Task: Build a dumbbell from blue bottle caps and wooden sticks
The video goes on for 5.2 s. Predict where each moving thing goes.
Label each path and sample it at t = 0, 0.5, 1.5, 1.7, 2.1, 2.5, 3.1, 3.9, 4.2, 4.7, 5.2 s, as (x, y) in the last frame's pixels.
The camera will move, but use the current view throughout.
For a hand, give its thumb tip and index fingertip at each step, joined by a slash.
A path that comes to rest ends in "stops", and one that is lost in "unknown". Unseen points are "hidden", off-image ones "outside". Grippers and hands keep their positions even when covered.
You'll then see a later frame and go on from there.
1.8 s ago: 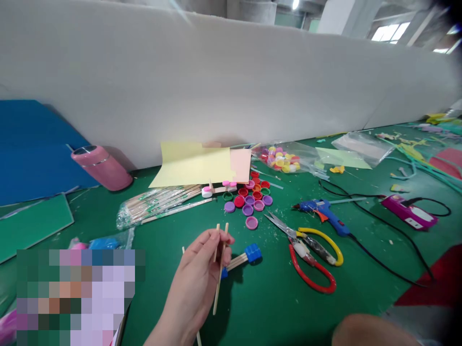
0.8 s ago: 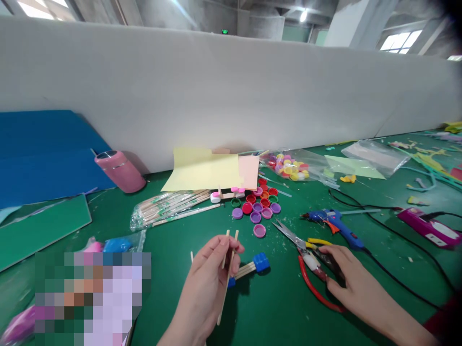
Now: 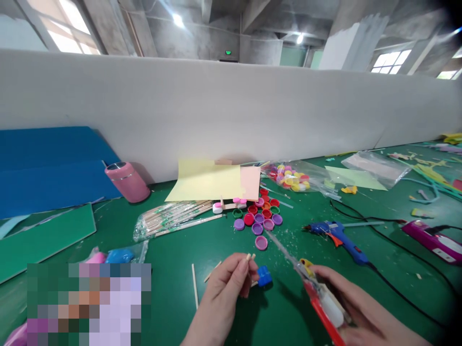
red and yellow handled scissors: (315, 287) (297, 291) (299, 300) (298, 301) (298, 304) (297, 304) (298, 301) (298, 302) (298, 305) (295, 303) (301, 255)
long wooden stick: (252, 259) (247, 260) (250, 270) (249, 270) (249, 269) (248, 267) (250, 268) (250, 270) (251, 270) (255, 273) (253, 333)
short wooden stick: (248, 258) hidden hidden hidden hidden hidden hidden hidden hidden hidden (260, 277)
left hand: (249, 258)/(259, 274) (252, 266)/(261, 281) (255, 275)/(266, 290) (255, 275)/(266, 290) (257, 276)/(265, 292) (251, 272)/(258, 290) (252, 273)/(261, 288) (254, 275)/(264, 291) (255, 274)/(264, 290) (258, 278)/(265, 295) (261, 275)/(262, 305)
right hand: (333, 318)/(311, 271) (310, 336)/(288, 270) (301, 333)/(295, 302) (302, 339)/(293, 302) (300, 333)/(291, 309) (299, 335)/(296, 308) (302, 333)/(299, 306) (297, 336)/(298, 312) (297, 335)/(297, 312) (289, 325)/(293, 310) (277, 269)/(279, 261)

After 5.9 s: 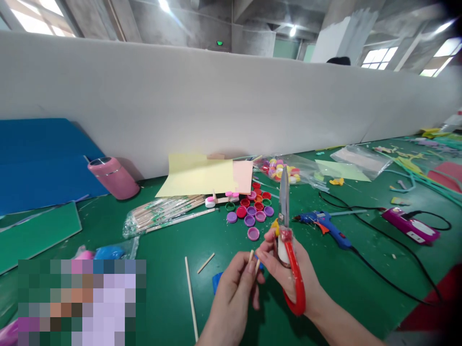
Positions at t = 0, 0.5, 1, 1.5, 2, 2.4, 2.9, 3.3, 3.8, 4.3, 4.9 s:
red and yellow handled scissors: (286, 242) (277, 258) (289, 279) (287, 278) (287, 278) (288, 278) (286, 279) (286, 281) (284, 285) (286, 283) (288, 283)
long wooden stick: (257, 266) (238, 249) (236, 250) (241, 254) (237, 259) (239, 253) (238, 263) (238, 263) (238, 263) (237, 258) (240, 261)
short wooden stick: (251, 257) (232, 250) (231, 250) (233, 251) (233, 260) (232, 260) (236, 269) (237, 269) (237, 272) (232, 267) (237, 271)
left hand: (258, 260)/(264, 273) (239, 252)/(245, 263) (237, 255)/(243, 267) (238, 257)/(246, 267) (239, 258)/(244, 275) (241, 257)/(249, 266) (239, 264)/(250, 273) (238, 264)/(245, 279) (236, 266)/(244, 278) (238, 263)/(246, 274) (239, 267)/(247, 279)
right hand: (258, 252)/(267, 241) (263, 282)/(269, 264) (281, 306)/(286, 285) (281, 303)/(287, 285) (284, 294)/(287, 275) (284, 300)/(289, 285) (283, 306)/(285, 278) (283, 309)/(286, 284) (279, 311)/(284, 291) (282, 310)/(288, 292) (283, 313)/(289, 290)

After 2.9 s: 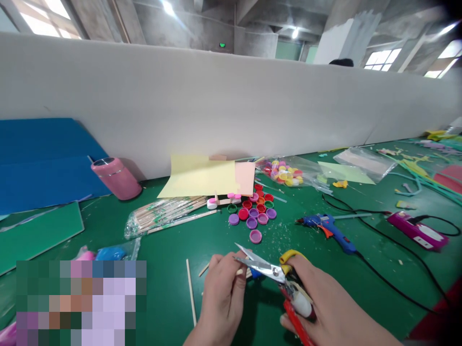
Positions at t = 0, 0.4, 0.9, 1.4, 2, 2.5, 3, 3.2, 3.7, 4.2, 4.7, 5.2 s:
red and yellow handled scissors: (290, 284) (291, 287) (288, 291) (291, 288) (292, 288) (291, 288) (290, 284) (289, 284) (308, 259) (317, 265) stops
long wooden stick: (240, 266) (241, 267) (241, 267) (240, 261) (242, 265) (244, 263) (242, 263) (241, 262) (225, 299) (238, 325) (261, 329) (262, 325)
short wooden stick: (239, 273) (240, 273) (239, 276) (235, 271) (239, 275) (236, 271) (237, 271) (236, 271) (210, 260) (224, 287) (255, 284) (255, 289)
left hand: (242, 268)/(253, 277) (241, 268)/(248, 284) (239, 270)/(247, 283) (241, 267)/(249, 278) (242, 271)/(250, 283) (246, 268)/(253, 282) (246, 266)/(253, 282) (244, 266)/(249, 284) (222, 250)/(236, 251) (233, 271)/(244, 276) (270, 280)/(275, 294) (271, 289)/(275, 318)
right hand: (287, 313)/(289, 283) (287, 316)/(290, 290) (282, 317)/(288, 296) (285, 316)/(293, 298) (287, 319)/(293, 296) (286, 312)/(291, 297) (287, 310)/(291, 290) (284, 311)/(291, 290) (304, 267)/(307, 260) (323, 279)/(321, 257) (276, 271)/(268, 272) (254, 280)/(251, 286)

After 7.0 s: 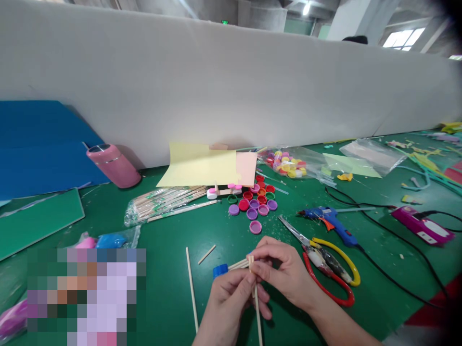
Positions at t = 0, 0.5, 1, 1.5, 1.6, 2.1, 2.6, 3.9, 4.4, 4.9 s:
long wooden stick: (257, 303) (247, 307) (197, 259) (222, 254) (225, 254) (231, 259) stops
short wooden stick: (250, 265) (254, 274) (225, 257) (235, 270) (237, 271) (243, 278) stops
left hand: (259, 272)/(267, 292) (248, 266)/(262, 281) (225, 257)/(232, 252) (239, 261)/(244, 271) (239, 259)/(245, 270) (241, 259)/(251, 266) (243, 261)/(252, 264) (244, 262)/(245, 276) (243, 261)/(248, 269) (244, 261)/(249, 267)
right hand: (251, 265)/(247, 263) (261, 257)/(270, 267) (240, 256)/(239, 272) (236, 282)/(243, 287) (236, 281)/(244, 290) (241, 283)/(251, 296) stops

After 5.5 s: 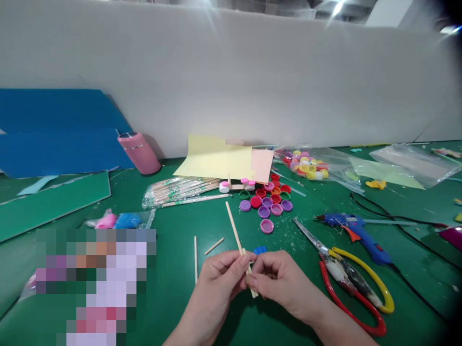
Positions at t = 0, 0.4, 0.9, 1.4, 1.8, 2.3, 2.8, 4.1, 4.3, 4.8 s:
red and yellow handled scissors: (334, 265) (334, 265) (334, 265) (334, 265) (334, 265) (335, 266) (336, 263) (302, 293) (302, 293) (305, 299)
long wooden stick: (240, 249) (240, 245) (239, 246) (236, 245) (233, 242) (236, 238) (241, 250) (249, 262) (247, 261) (250, 264)
short wooden stick: (250, 272) (249, 268) (246, 269) (244, 269) (241, 267) (243, 265) (245, 281) (240, 296) (239, 295) (242, 297)
left hand: (254, 258)/(260, 259) (251, 256)/(255, 250) (250, 257)/(250, 257) (248, 254)/(248, 259) (242, 249)/(245, 252) (244, 246)/(247, 251) (250, 258)/(255, 269) (250, 281)/(256, 287) (250, 280)/(256, 289) (253, 283)/(257, 292)
right hand: (243, 277)/(257, 292) (242, 276)/(254, 290) (239, 277)/(251, 289) (242, 274)/(249, 290) (294, 253)/(289, 264) (348, 280)/(340, 259) (343, 282)/(336, 253) outside/(291, 261) outside/(290, 264) (319, 330)/(298, 291)

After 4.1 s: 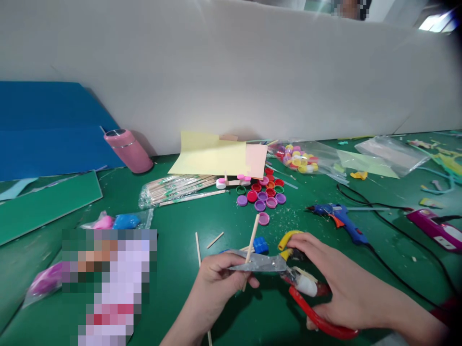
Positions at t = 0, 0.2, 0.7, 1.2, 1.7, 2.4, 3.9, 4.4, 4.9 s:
red and yellow handled scissors: (296, 275) (296, 275) (299, 279) (298, 281) (294, 280) (296, 277) (290, 260) (286, 263) (283, 265)
long wooden stick: (250, 253) (248, 253) (251, 255) (250, 255) (245, 259) (250, 258) (262, 216) (259, 220) (262, 221)
short wooden stick: (244, 283) (243, 281) (246, 283) (244, 284) (239, 288) (243, 287) (251, 276) stops
left hand: (252, 269)/(257, 274) (252, 269)/(257, 275) (255, 271)/(258, 278) (255, 270)/(258, 273) (252, 263)/(250, 272) (256, 266)/(252, 277) (254, 231)/(261, 237) (249, 233)/(253, 246) (250, 234)/(253, 250)
right hand: (311, 324)/(286, 249) (313, 325)/(285, 251) (310, 302)/(293, 273) (313, 304)/(301, 286) (321, 324)/(304, 298) (325, 320)/(303, 295) (281, 298)/(273, 257) unknown

